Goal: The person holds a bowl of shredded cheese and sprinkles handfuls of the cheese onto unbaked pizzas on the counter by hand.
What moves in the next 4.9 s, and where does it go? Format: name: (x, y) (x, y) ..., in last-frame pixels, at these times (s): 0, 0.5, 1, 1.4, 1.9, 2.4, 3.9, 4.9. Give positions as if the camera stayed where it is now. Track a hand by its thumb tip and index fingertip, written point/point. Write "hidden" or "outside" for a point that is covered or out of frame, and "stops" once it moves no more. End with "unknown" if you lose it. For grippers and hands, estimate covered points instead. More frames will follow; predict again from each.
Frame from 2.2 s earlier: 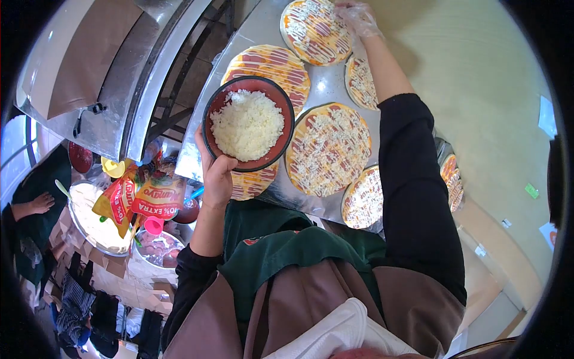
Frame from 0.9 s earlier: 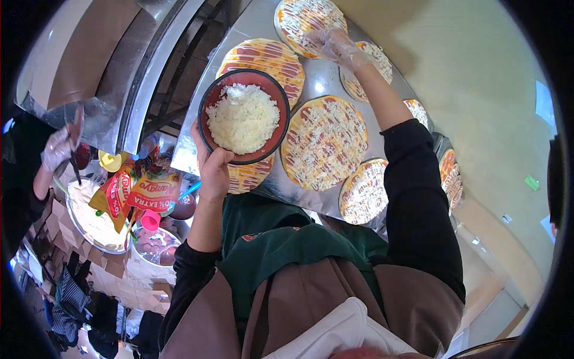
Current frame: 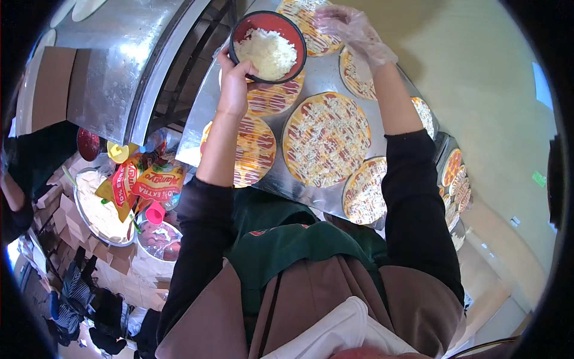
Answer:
red and black bowl of shredded cheese: (267, 48) (294, 29) (267, 32) (243, 52) (231, 65) (229, 67) (260, 46) (256, 64)
left hand: (251, 67)/(235, 45) (290, 50)/(270, 31) (258, 48)/(236, 30) (225, 78)/(211, 53) (213, 99)/(198, 68) (211, 102)/(195, 69) (246, 69)/(230, 48) (241, 91)/(225, 64)
right hand: (325, 21)/(318, 14) (293, 57)/(293, 50) (331, 26)/(325, 20) (342, 29)/(342, 26) (330, 42)/(333, 40) (334, 26)/(338, 25) (340, 13)/(339, 3) (337, 19)/(337, 17)

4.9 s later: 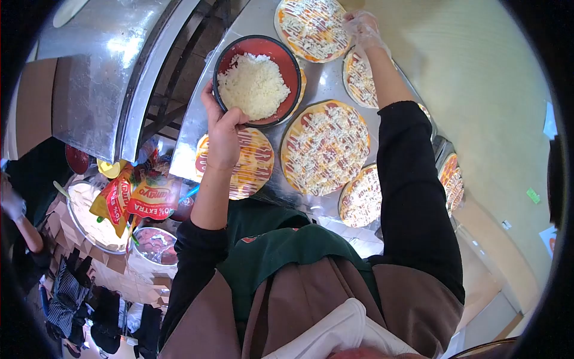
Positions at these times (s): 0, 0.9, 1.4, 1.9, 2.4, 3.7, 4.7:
red and black bowl of shredded cheese: (257, 81) (259, 79) (266, 75) (289, 54) (288, 51) (246, 95) (222, 101)
left hand: (240, 115)/(220, 79) (241, 110)/(222, 78) (250, 103)/(228, 71) (274, 73)/(257, 45) (278, 74)/(262, 42) (227, 131)/(212, 89) (208, 144)/(185, 103)
right hand: (344, 22)/(344, 18) (356, 15)/(350, 9) (356, 23)/(348, 15) (303, 48)/(293, 38) (295, 68)/(293, 59) (327, 34)/(327, 30) (355, 10)/(351, 7)

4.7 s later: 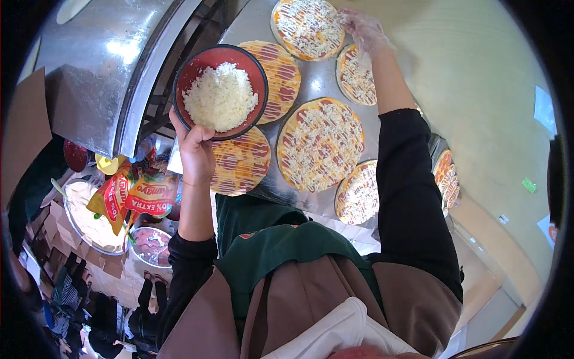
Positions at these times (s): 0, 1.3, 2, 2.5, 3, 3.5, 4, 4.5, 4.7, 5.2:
red and black bowl of shredded cheese: (221, 92) (222, 99) (243, 123) (243, 98) (204, 117) (186, 149) (186, 168) (185, 176) (186, 177) (185, 172)
left hand: (207, 132)/(185, 95) (208, 127)/(188, 99) (220, 134)/(224, 100) (231, 118)/(217, 91) (190, 143)/(174, 115) (174, 182)/(155, 150) (176, 200)/(157, 169) (177, 208)/(157, 177) (179, 208)/(159, 178) (179, 203)/(159, 176)
right hand: (346, 10)/(342, 7) (316, 56)/(302, 47) (250, 125)/(237, 112) (241, 128)/(234, 111) (274, 85)/(273, 70) (278, 57)/(275, 49) (242, 57)/(237, 53) (235, 97)/(223, 97) (247, 111)/(237, 110) (239, 105)/(233, 100)

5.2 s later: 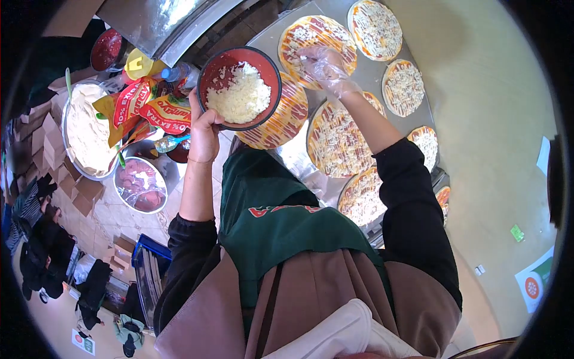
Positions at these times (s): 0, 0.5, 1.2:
red and black bowl of shredded cheese: (239, 88) (252, 73) (283, 49)
left hand: (218, 115)/(205, 83) (230, 96)/(218, 67) (258, 59)/(254, 31)
right hand: (306, 60)/(301, 54) (327, 33)/(324, 27) (324, 36)/(317, 28)

